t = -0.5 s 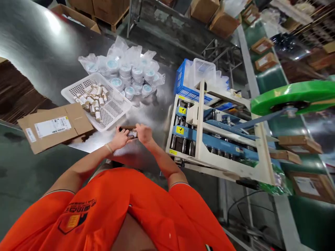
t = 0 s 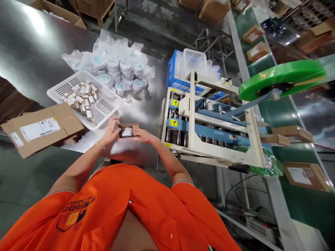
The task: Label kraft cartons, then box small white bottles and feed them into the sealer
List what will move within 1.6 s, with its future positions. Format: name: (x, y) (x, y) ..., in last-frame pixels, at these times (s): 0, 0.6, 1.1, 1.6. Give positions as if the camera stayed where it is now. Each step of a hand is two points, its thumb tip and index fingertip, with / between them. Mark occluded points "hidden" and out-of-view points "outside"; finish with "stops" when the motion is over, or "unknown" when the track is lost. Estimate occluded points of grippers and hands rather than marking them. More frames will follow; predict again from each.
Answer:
small kraft carton: (128, 131) (127, 132) (141, 116) (177, 112)
left hand: (123, 129)/(124, 125) (125, 127)/(123, 119) (140, 121)/(133, 107) (180, 117)/(174, 103)
right hand: (133, 137)/(132, 136) (133, 132)/(132, 125) (150, 134)/(153, 131) (150, 135)/(151, 133)

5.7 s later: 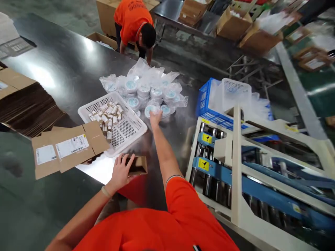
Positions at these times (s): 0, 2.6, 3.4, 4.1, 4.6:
small kraft carton: (136, 166) (133, 161) (137, 162) (161, 148) hidden
left hand: (132, 173)/(133, 154) (136, 170)/(133, 167) (138, 163)/(136, 156) (158, 155)/(154, 138) unknown

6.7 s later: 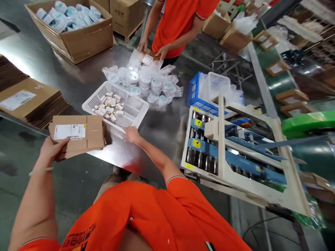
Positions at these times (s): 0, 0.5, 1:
small kraft carton: (77, 134) (77, 132) (91, 123)
left hand: (67, 137)/(58, 137) (63, 137)/(56, 137) (79, 126)/(47, 101)

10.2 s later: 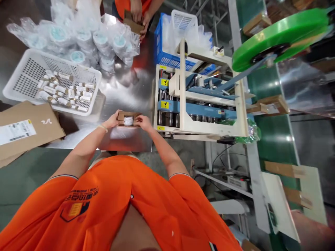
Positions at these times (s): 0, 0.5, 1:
right hand: (138, 121)/(137, 120) (135, 122)/(139, 112) (140, 123)/(139, 118)

